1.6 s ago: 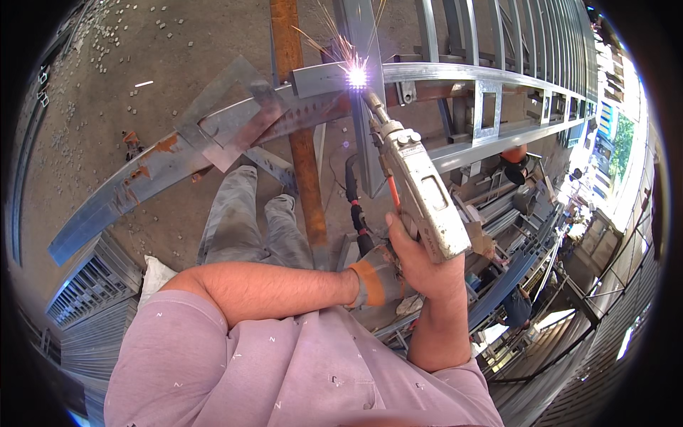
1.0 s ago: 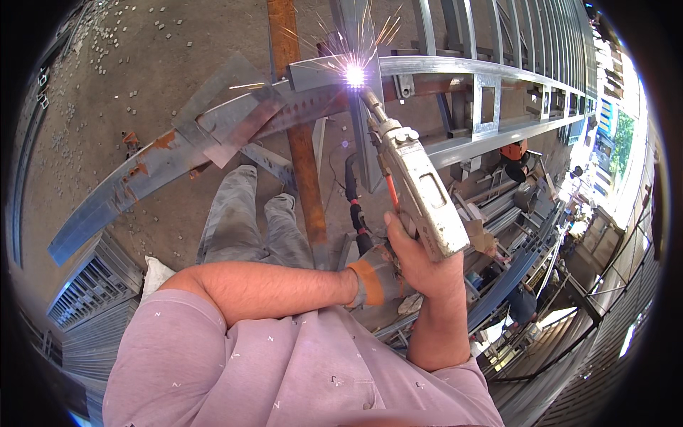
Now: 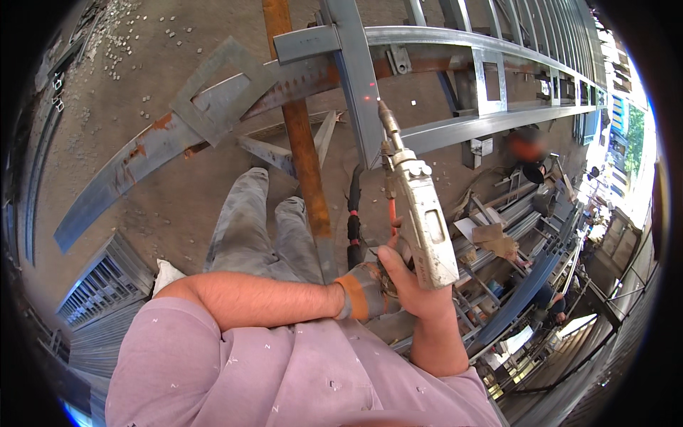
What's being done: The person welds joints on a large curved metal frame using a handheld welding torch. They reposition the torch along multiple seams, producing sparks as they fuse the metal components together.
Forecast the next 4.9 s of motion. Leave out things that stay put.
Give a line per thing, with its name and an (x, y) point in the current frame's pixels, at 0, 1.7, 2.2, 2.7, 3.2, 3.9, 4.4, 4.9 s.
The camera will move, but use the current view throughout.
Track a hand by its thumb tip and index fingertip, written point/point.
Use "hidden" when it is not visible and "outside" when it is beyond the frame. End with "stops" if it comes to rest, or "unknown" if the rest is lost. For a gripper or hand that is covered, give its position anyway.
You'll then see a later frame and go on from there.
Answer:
handheld laser welding torch: (420, 213) (549, 287) (533, 257) (479, 183) (288, 40) (281, 59) (275, 56) (276, 58)
left hand: (391, 295)/(406, 287) (382, 282)/(379, 263) (290, 273)/(278, 267) (306, 222)/(302, 224) (311, 234)/(298, 243) (315, 238)/(297, 244) stops
right hand: (377, 258)/(391, 225) (523, 295)/(530, 286) unknown

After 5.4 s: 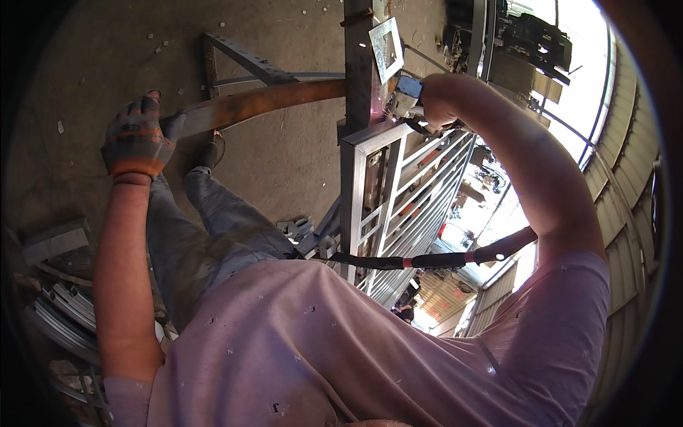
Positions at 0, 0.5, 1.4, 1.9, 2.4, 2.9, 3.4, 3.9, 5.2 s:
handheld laser welding torch: (406, 95) (408, 97) (414, 97) (415, 99) (437, 117) (462, 235) (425, 303) (401, 250) (369, 229)
left hand: (166, 120)/(155, 93) (165, 120)/(156, 89) (170, 118)/(157, 89) (164, 122)/(157, 89) (166, 126)/(155, 94) (164, 120)/(148, 98) (185, 83)/(170, 49) (350, 118)/(343, 71) (289, 11)/outside
right hand: (442, 121)/(438, 117) (444, 118)/(442, 117) (449, 122)/(440, 116) (451, 121)/(443, 117) (467, 150)/(458, 134) (450, 262)/(457, 241) (412, 324)/(417, 310) (398, 276)/(395, 258) (373, 260)/(362, 235)

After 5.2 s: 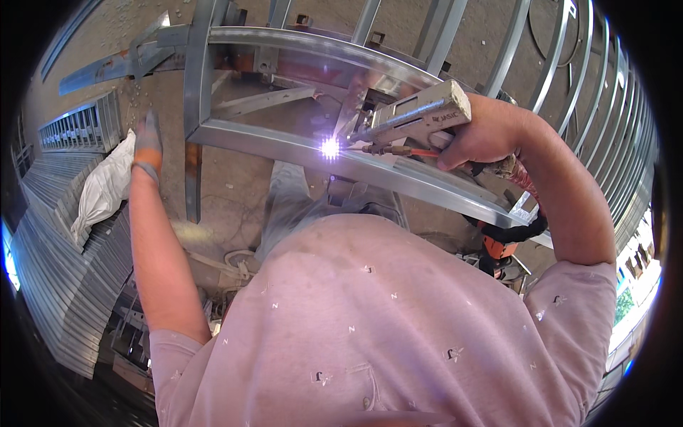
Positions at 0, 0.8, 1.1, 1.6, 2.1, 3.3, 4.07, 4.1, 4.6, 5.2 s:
handheld laser welding torch: (416, 113) (425, 121) (428, 122) (431, 125) (435, 126) (467, 151) (470, 151) (471, 151) (474, 152) (485, 154)
left hand: (150, 115)/(150, 113) (226, 187)/(190, 175) (226, 188)/(191, 175) (226, 189)/(192, 175) (225, 189)/(191, 175) (222, 187)/(189, 174) stops
right hand: (451, 170)/(421, 128) (452, 168)/(425, 132) (454, 168)/(422, 126) (458, 169)/(420, 117) (461, 173)/(425, 124) (491, 195)/(475, 157) (492, 194)/(475, 154) (493, 194)/(475, 154) (495, 200)/(477, 156) (505, 199)/(493, 159)

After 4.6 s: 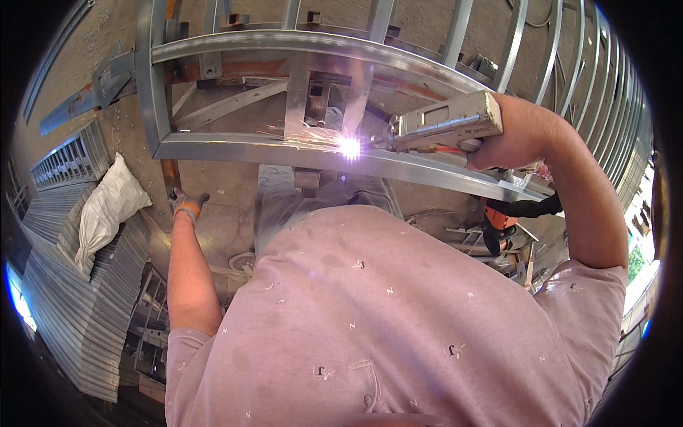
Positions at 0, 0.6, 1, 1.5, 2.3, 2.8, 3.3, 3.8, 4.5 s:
handheld laser welding torch: (447, 121) (460, 121) (460, 143) (373, 143) (367, 121) (369, 121) (372, 124) (379, 124) (388, 130)
left hand: (207, 194)/(174, 187) (203, 193)/(171, 185) (191, 177)/(161, 172) (188, 160)/(164, 163) (191, 158)/(166, 163) unknown
right hand: (478, 171)/(453, 124) (489, 169)/(471, 126) (476, 180)/(473, 148) (386, 175)/(396, 154) (387, 150)/(392, 139) (389, 149)/(394, 138) (391, 148)/(397, 141) (397, 148)/(402, 140) (402, 155)/(407, 139)

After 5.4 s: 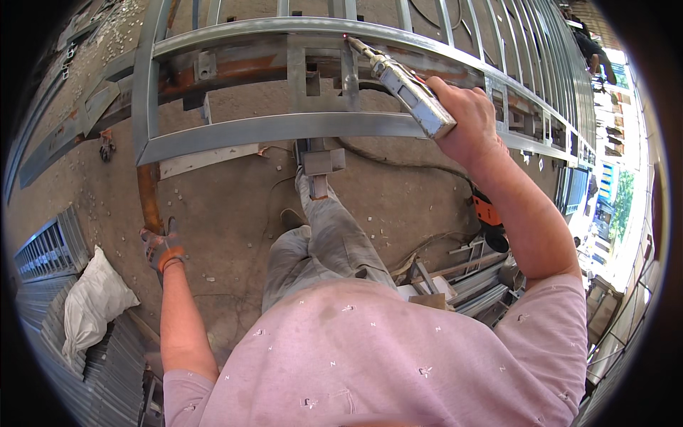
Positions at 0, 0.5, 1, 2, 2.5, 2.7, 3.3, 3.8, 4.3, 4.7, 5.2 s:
handheld laser welding torch: (411, 94) (415, 94) (417, 95) (437, 107) (557, 29) outside outside outside outside outside outside
left hand: (169, 219)/(146, 229) (170, 220)/(146, 229) (169, 220)/(146, 228) (171, 218)/(145, 225) (210, 179)/(192, 167) (230, 121)/(218, 110) (264, 129)/(255, 128) (265, 132)/(256, 131) (263, 133)/(254, 130) (262, 135)/(253, 129) (259, 129)/(253, 128)
right hand: (430, 112)/(429, 94) (432, 111)/(433, 96) (432, 111)/(436, 97) (454, 126)/(456, 111) (566, 88)/(553, 46) outside outside outside outside outside outside

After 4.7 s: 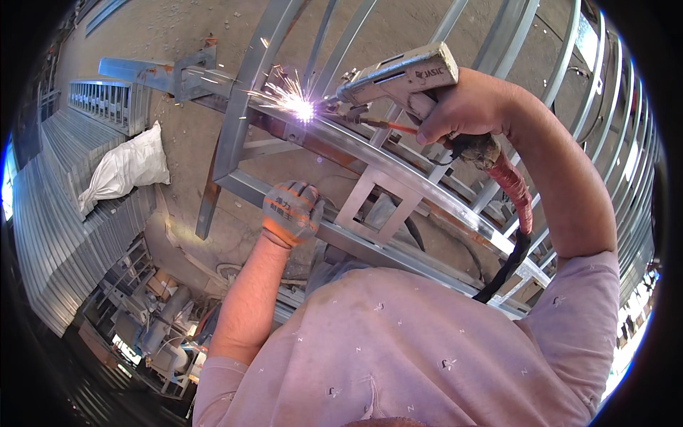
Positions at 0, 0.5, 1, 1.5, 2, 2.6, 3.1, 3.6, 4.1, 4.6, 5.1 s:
handheld laser welding torch: (402, 77) (408, 80) (416, 82) (465, 110) (467, 129) (468, 130) (471, 132) (475, 135) (477, 138) (472, 129) (471, 130)
right hand: (424, 138)/(422, 125) (429, 144)/(424, 125) (435, 145)/(427, 128) (480, 171)/(472, 147) (485, 188)/(473, 159) (485, 190)/(471, 156) (487, 191)/(472, 155) (492, 192)/(479, 160) (494, 196)/(484, 169) (488, 188)/(477, 161) (486, 188)/(474, 157)

